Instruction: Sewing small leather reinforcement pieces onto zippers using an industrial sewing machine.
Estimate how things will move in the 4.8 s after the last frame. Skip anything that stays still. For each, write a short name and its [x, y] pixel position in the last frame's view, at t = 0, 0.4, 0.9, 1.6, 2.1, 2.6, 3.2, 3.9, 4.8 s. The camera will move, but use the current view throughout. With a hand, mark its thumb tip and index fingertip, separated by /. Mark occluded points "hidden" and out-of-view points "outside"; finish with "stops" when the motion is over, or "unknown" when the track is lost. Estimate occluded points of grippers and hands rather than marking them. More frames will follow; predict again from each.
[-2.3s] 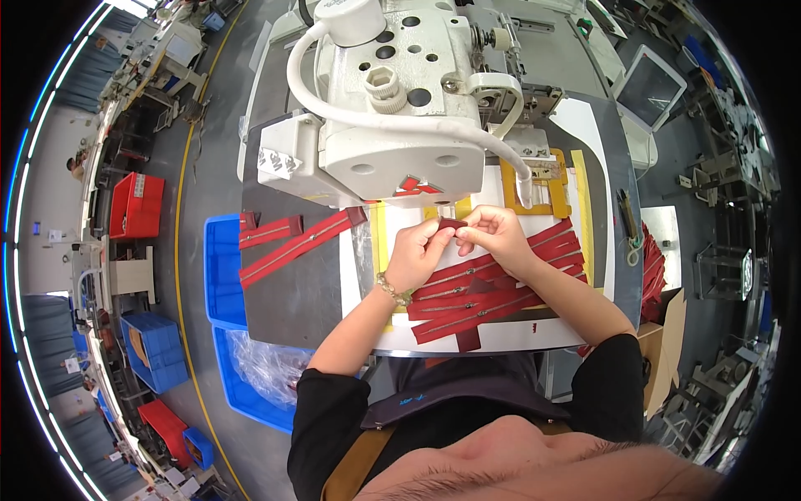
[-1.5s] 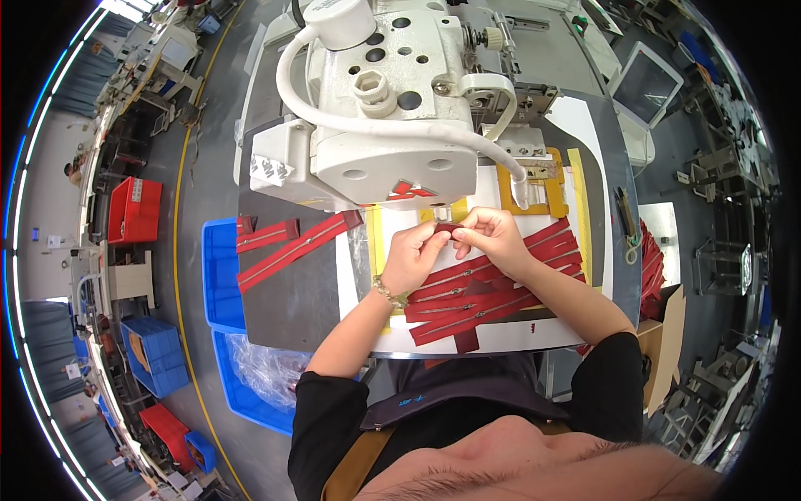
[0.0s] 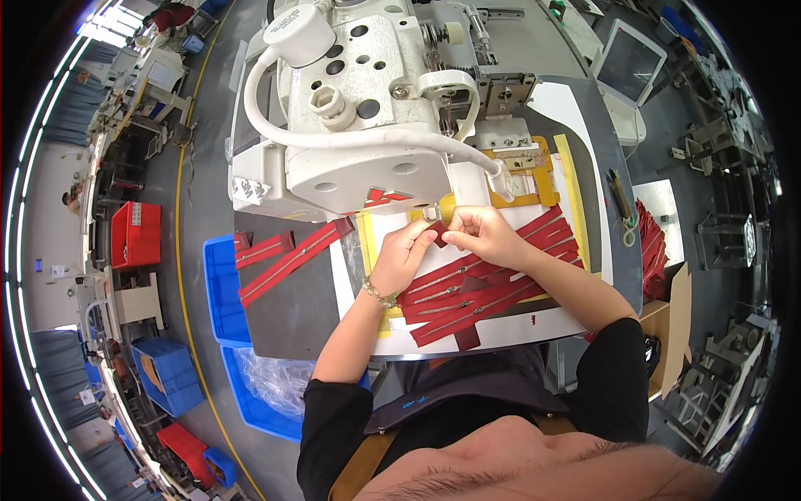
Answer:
small dark red leather piece: [439, 233] [437, 235] [437, 212] [433, 212] [434, 211] [432, 215] stops
left hand: [434, 232]/[435, 237] [434, 232]/[434, 238] [425, 231]/[414, 228] [431, 234]/[427, 215] [431, 236]/[432, 214] [427, 238]/[428, 213] [410, 234]/[424, 216] [410, 244]/[421, 237] [431, 283]/[427, 268]
right hand: [444, 238]/[456, 242] [443, 240]/[453, 244] [438, 205]/[449, 214] [438, 206]/[448, 215] [439, 208]/[455, 216] [474, 224]/[457, 210] [470, 222]/[446, 216] [465, 226]/[450, 218] [514, 233]/[502, 220]

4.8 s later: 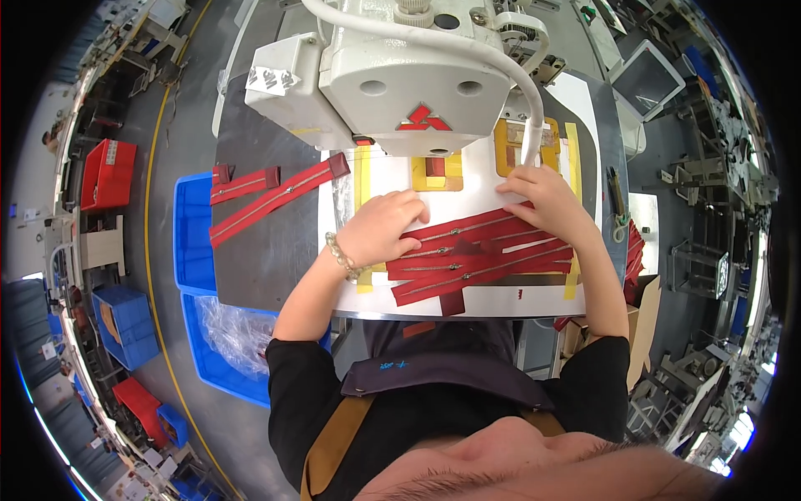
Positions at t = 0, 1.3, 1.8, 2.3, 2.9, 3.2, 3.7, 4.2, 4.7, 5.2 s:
red zipper: [473, 227] [501, 169] [509, 168] [506, 170] [511, 169] [515, 169] [518, 167] [518, 167] [525, 172] [580, 167]
left hand: [419, 242]/[418, 226] [433, 209]/[437, 194] [442, 222]/[444, 213] [440, 223]/[444, 214] [440, 222]/[443, 213] [438, 221]/[441, 212] [436, 226]/[440, 217] [433, 223]/[443, 216] [435, 231]/[451, 219] [437, 235]/[452, 219]
right hand: [512, 205]/[503, 190] [548, 183]/[551, 185] [565, 157]/[568, 166] [554, 163]/[557, 170] [511, 192]/[507, 176] [489, 187]/[468, 176] [485, 167]/[474, 149] [479, 153]/[474, 152] [501, 190]/[481, 177] [500, 195]/[480, 180]

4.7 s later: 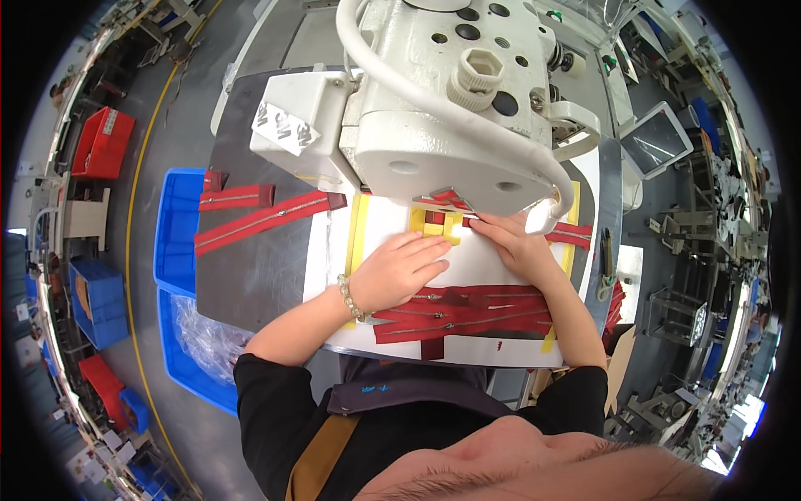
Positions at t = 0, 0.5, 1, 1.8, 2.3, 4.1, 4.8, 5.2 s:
red zipper: [523, 228] [578, 231] [562, 230] [579, 221] hidden hidden hidden hidden
small yellow template frame: [443, 227] hidden hidden hidden hidden hidden [454, 246] [435, 232]
left hand: [424, 274]/[442, 264] [426, 278]/[443, 264] [424, 278]/[441, 266] [408, 290]/[424, 279] [372, 265]/[389, 251] [397, 276]/[412, 254] [428, 275]/[439, 258] [426, 270]/[437, 259]
right hand: [495, 239]/[478, 225] [494, 245]/[476, 228] [489, 252]/[473, 234] [490, 250]/[479, 236] [489, 252]/[478, 232] [495, 258]/[488, 246] [470, 257]/[463, 236] [460, 249]/[455, 229]

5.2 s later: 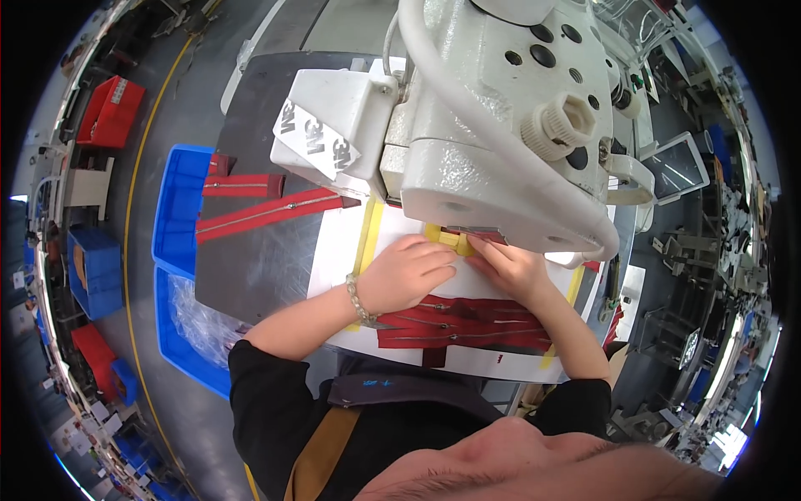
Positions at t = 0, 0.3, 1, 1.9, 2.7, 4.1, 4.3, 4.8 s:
red zipper: hidden hidden [590, 254] [577, 250] [589, 256] [529, 239] stops
left hand: [437, 277]/[449, 268] [427, 246]/[439, 225] unknown
right hand: [472, 258]/[470, 239] [474, 256]/[472, 237] [480, 259]/[479, 243] [479, 260]/[476, 240] [475, 257]/[476, 244] [459, 252]/[458, 228] [458, 249]/[459, 225] [458, 244]/[460, 221]

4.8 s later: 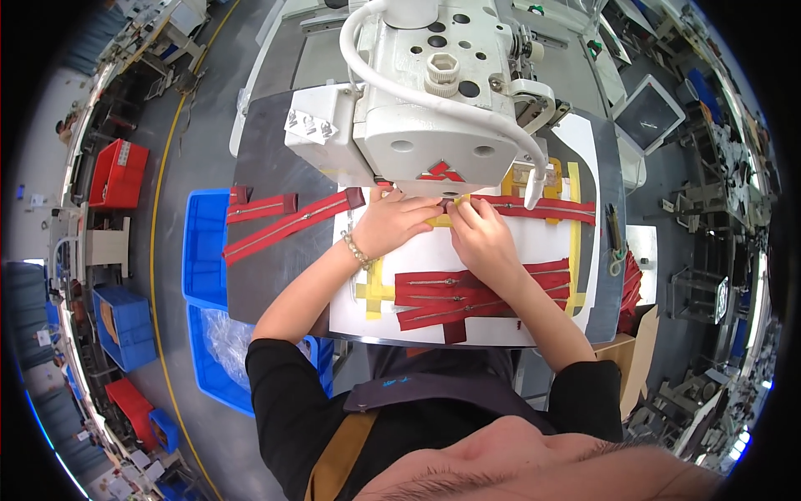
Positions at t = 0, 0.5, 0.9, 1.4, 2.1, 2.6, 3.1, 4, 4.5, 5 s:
red zipper: [519, 207] [518, 207] [515, 206] [513, 208] [514, 206] [510, 203] [512, 197] [524, 184] [526, 204] [525, 204]
small yellow template frame: [446, 214] [442, 216] [439, 217] [439, 222] [439, 220] [437, 218] [433, 208] [441, 199] [440, 215] [440, 214]
left hand: [426, 231]/[435, 209] [428, 229]/[433, 204] [426, 229]/[433, 205] [424, 231]/[433, 206] [424, 229]/[434, 204] [423, 228]/[433, 204] [414, 219]/[411, 196] [424, 209]/[416, 186] [423, 230]/[411, 187] [426, 231]/[411, 182]
right hand: [456, 226]/[453, 206] [456, 227]/[452, 206] [456, 228]/[452, 206] [456, 231]/[451, 207] [455, 226]/[453, 206] [455, 231]/[452, 207] [464, 224]/[457, 211] [468, 212]/[465, 201] [466, 232]/[465, 222] [466, 233]/[465, 223]

